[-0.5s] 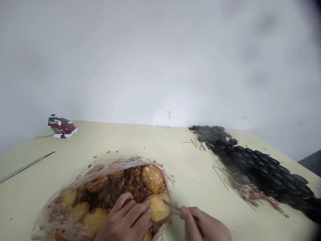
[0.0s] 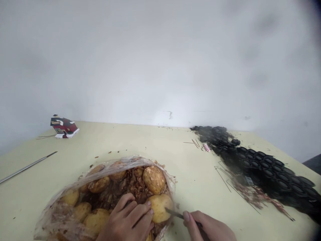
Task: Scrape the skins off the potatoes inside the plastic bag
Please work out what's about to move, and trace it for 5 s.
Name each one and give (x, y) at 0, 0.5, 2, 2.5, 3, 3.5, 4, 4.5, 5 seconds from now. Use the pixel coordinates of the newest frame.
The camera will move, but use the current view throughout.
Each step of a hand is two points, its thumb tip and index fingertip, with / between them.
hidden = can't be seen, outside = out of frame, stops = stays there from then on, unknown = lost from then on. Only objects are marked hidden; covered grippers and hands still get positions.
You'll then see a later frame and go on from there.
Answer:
thin black scraping blade: hidden (186, 201) (164, 186) (174, 180) (174, 171) (170, 172) (168, 175) (171, 170) (173, 175)
left hand: (146, 218)/(154, 216) (146, 218)/(154, 217) (148, 220)/(151, 217) (149, 221)/(151, 217) (150, 226)/(150, 220) (151, 221)/(149, 220) (150, 224)/(149, 219) (150, 222)/(149, 219) (152, 225)/(152, 218)

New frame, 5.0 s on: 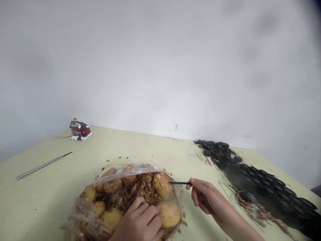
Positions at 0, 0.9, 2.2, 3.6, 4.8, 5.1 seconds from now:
thin black scraping blade: (182, 183) (187, 204) (193, 210) (189, 216) (190, 219) (191, 215)
right hand: (188, 177)/(187, 189) (192, 194)/(198, 211) (202, 214)/outside (195, 216)/(195, 235) (192, 217)/(199, 240) (193, 214)/(198, 237)

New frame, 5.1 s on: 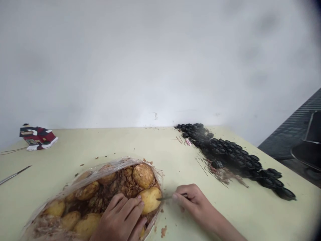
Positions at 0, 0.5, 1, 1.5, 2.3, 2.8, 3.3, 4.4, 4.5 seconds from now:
thin black scraping blade: (169, 197) (170, 190) (166, 197) (168, 197) (167, 200) (164, 207) (169, 194) (163, 202) (163, 201)
right hand: (169, 197)/(176, 213) (172, 191)/(177, 209) (171, 194)/(177, 212) (170, 189)/(179, 211) (172, 199)/(180, 221) (171, 206)/(178, 228) (172, 197)/(181, 220) (168, 198)/(175, 219) (168, 196)/(176, 218)

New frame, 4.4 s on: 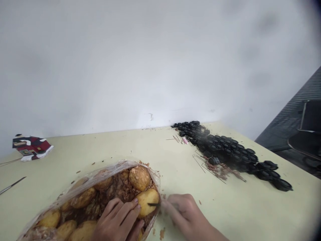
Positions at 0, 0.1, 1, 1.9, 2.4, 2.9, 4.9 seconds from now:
thin black scraping blade: (159, 204) (159, 203) (158, 206) (161, 199) (152, 213) (156, 208) (154, 204)
left hand: (135, 217)/(142, 209) (136, 217)/(142, 210) (137, 218)/(143, 217) (137, 219)/(143, 213) (136, 217)/(141, 217) (134, 217)/(136, 227) (137, 219)/(135, 227)
right hand: (163, 199)/(172, 220) (164, 198)/(172, 219) (162, 202)/(170, 220) (164, 202)/(171, 223) (159, 212)/(165, 232) (159, 211)/(165, 232) (159, 205)/(165, 227)

